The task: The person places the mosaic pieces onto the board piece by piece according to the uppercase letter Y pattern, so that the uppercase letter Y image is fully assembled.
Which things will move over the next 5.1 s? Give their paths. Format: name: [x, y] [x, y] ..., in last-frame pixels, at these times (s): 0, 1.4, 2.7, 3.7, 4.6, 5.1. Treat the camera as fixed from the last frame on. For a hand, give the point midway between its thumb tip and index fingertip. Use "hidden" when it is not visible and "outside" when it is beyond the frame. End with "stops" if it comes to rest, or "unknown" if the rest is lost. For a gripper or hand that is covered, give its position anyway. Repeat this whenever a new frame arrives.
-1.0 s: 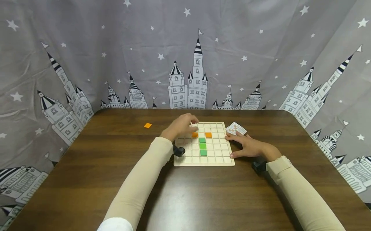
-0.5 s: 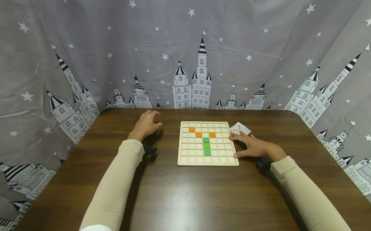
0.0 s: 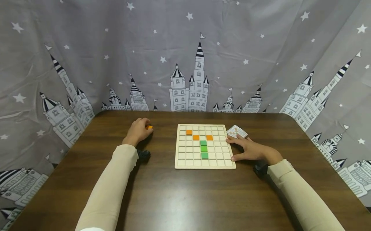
orange square mosaic tile: [150, 128] [151, 126] [209, 126] [216, 131] stops
left hand: [145, 126] [144, 126] [204, 125] [211, 131] stops

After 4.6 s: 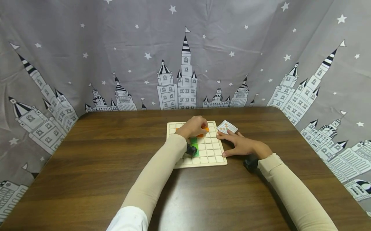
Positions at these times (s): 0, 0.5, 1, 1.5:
left hand: [200, 130] [201, 129] [194, 126] [177, 124]

